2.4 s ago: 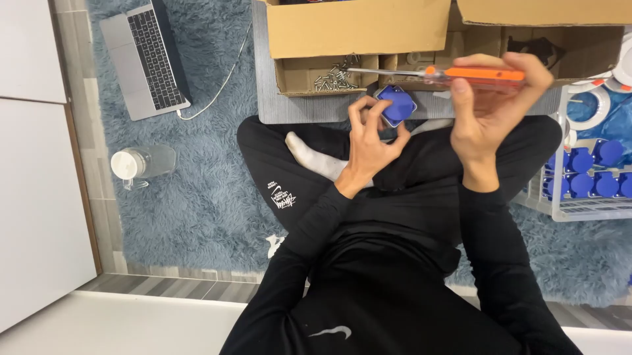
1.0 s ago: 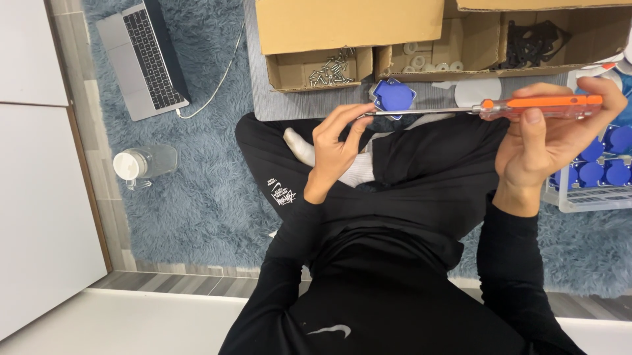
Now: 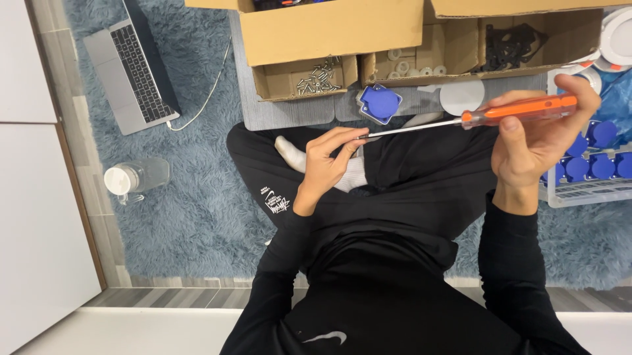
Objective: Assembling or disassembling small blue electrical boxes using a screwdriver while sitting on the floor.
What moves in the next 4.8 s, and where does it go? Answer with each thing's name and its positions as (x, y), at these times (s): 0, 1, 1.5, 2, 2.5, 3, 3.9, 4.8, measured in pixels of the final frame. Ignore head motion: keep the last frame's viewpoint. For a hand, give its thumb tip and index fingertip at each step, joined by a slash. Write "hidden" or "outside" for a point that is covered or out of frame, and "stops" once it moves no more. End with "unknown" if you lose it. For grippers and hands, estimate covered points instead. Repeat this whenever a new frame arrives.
orange-handled screwdriver: (479, 118) (500, 77) (468, 62) (452, 67) (451, 68) (448, 63) (450, 58) (447, 64)
small silver screw: (362, 137) (401, 107) (403, 94) stops
left hand: (362, 142)/(366, 131) (391, 127)/(360, 91) (393, 121)/(361, 85) stops
right hand: (503, 115)/(561, 84) (523, 69)/outside (470, 54)/(547, 3) (437, 79)/(494, 14) (401, 65)/(491, 13) (450, 79)/(474, 2) (462, 67)/(474, 0) (404, 54)/(474, 2)

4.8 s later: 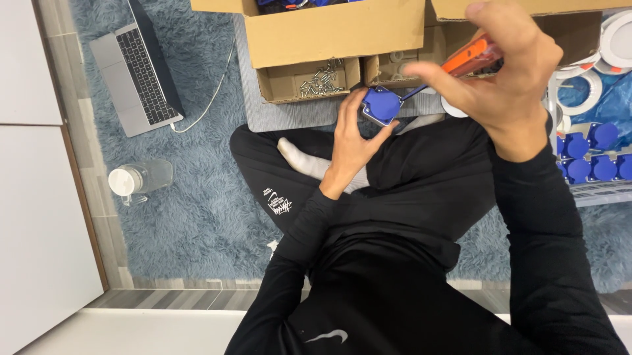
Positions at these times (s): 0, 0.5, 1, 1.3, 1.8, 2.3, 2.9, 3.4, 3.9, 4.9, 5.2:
right hand: (406, 59)/(474, 8) (442, 85)/(462, 15) (402, 67)/(478, 13) (460, 82)/(471, 9) (419, 59)/(473, 12) (442, 69)/(462, 14) (423, 70)/(463, 27) (427, 63)/(455, 23) (428, 79)/(456, 25) (431, 75)/(459, 24) (412, 68)/(463, 27)

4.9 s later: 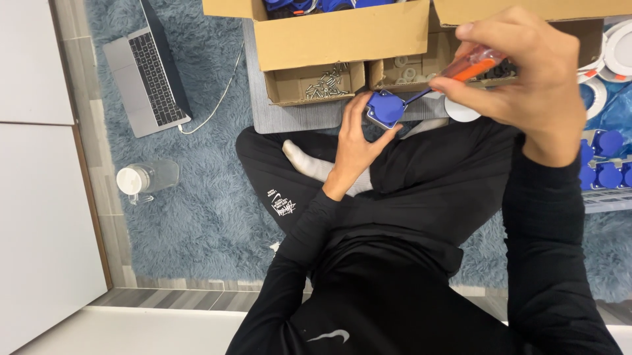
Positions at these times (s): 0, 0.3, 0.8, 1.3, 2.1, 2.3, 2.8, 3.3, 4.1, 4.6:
orange-handled screwdriver: (449, 76) (449, 75) (445, 77) (443, 74) (443, 72) (442, 74) (456, 82) (393, 84) (389, 81) (437, 92)
small silver screw: hidden hidden hidden hidden hidden hidden hidden hidden (319, 78) (327, 94)
left hand: (398, 128)/(368, 94) (397, 128)/(368, 93) (397, 127)/(367, 94) (398, 128)/(368, 94) (398, 129)/(367, 95) (398, 128)/(367, 95) (398, 128)/(368, 96) (400, 126)/(369, 93) (399, 135)/(364, 99) (355, 144)/(340, 114)
right hand: (434, 78)/(461, 29) (415, 71)/(465, 31) (453, 92)/(454, 37) (431, 77)/(456, 21) (435, 68)/(469, 9) (435, 68)/(474, 9) (460, 66)/(515, 17) (398, 92)/(436, 68) (397, 88)/(429, 64) (474, 88)/(512, 76)

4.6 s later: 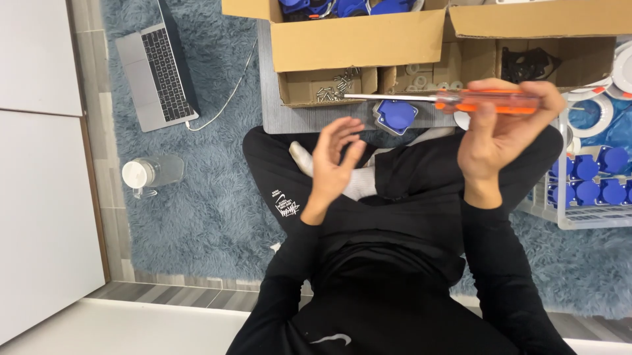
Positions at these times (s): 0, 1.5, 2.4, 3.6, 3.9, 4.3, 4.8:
orange-handled screwdriver: (449, 101) (470, 128) (504, 132) (498, 132) (507, 121) (507, 100) (475, 100)
small silver screw: (341, 97) (353, 135) (388, 148) (423, 158) (429, 146) (423, 124) (420, 123)
left hand: (363, 148)/(350, 118) (350, 142)/(349, 132) (381, 157)/(381, 150) (391, 140)/(410, 123) (388, 141)/(408, 117) (390, 143)/(404, 113) (398, 146)/(403, 112)
right hand: (486, 98)/(525, 88) (509, 123)/(545, 107) (542, 126)/(602, 94) (510, 129)/(575, 97) (521, 117)/(595, 86) (526, 94)/(611, 62) (475, 113)/(533, 60)

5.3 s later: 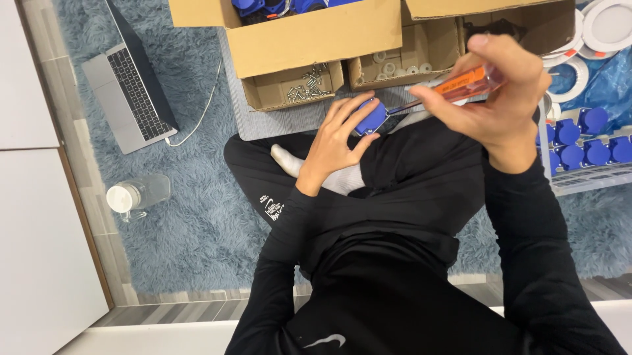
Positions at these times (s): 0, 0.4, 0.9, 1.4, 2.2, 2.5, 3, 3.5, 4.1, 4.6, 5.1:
orange-handled screwdriver: (440, 93) (440, 90) (435, 89) (434, 98) (435, 92) (432, 99) (430, 95) (432, 95) (429, 94) stops
right hand: (416, 83)/(477, 40) (455, 106)/(472, 42) (424, 92)/(464, 43) (400, 109)/(462, 54) (417, 80)/(464, 44) (402, 89)/(453, 52) (428, 105)/(450, 56) (407, 81)/(453, 54) (426, 110)/(446, 56) (400, 107)/(451, 49) (422, 110)/(445, 52)

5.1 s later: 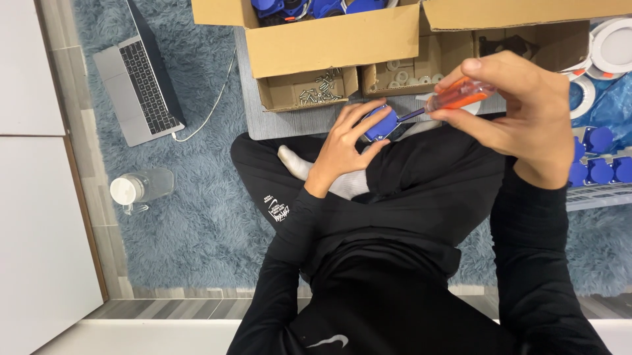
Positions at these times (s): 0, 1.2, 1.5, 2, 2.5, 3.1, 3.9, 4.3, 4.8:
orange-handled screwdriver: (442, 101) (444, 103) (443, 99) (442, 104) (441, 101) (438, 101) (439, 105) (440, 107) (436, 113)
right hand: (435, 117)/(464, 62) (419, 88)/(471, 60) (452, 119)/(462, 57) (418, 106)/(457, 61) (441, 110)/(445, 69) (421, 106)/(452, 63) (435, 114)/(456, 68) (417, 89)/(467, 67) (450, 127)/(444, 83)

